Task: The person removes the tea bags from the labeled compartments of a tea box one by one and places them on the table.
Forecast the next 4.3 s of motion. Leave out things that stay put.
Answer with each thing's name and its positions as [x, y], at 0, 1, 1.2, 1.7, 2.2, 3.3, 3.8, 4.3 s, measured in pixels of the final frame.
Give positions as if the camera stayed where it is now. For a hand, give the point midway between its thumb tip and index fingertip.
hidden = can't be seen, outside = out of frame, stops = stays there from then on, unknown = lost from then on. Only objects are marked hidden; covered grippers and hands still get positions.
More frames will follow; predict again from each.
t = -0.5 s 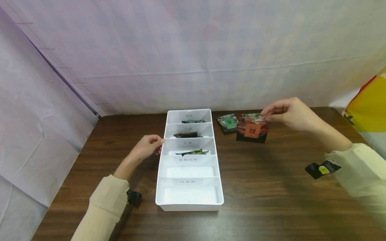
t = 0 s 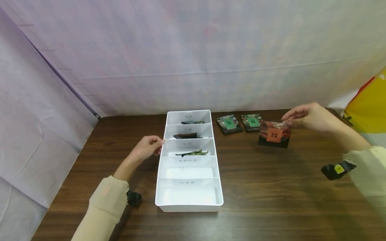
red and black tea bag: [274, 135] [286, 145] [286, 144] [283, 147] [282, 147] [282, 138] [280, 133] [278, 127]
right hand: [288, 120] [298, 129] [297, 128] [295, 130] [289, 142] [287, 140] [286, 133] [285, 126]

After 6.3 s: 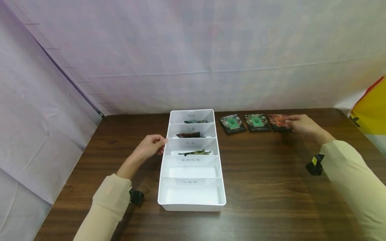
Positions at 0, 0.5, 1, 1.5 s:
right hand: [287, 120] [281, 114] [270, 112] unknown

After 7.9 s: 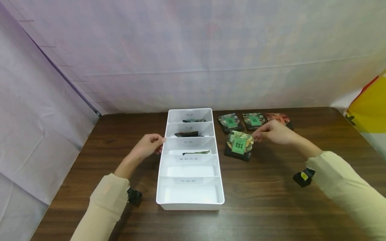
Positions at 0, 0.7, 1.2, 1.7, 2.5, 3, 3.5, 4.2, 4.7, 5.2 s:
right hand: [258, 135] [257, 137] [252, 137] [250, 136] [254, 130] [254, 126] [247, 126] [230, 135] [219, 145] [215, 151]

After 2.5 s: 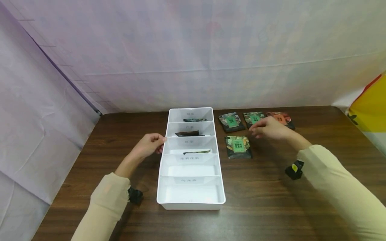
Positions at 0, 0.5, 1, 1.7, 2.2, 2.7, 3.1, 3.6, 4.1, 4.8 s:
right hand: [255, 129] [255, 126] [248, 125] [231, 134] [220, 145] [216, 150] stops

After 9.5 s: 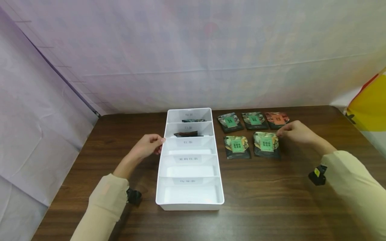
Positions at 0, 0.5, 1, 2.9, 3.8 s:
right hand: [280, 133] [275, 133] [275, 132] [263, 117] [241, 118]

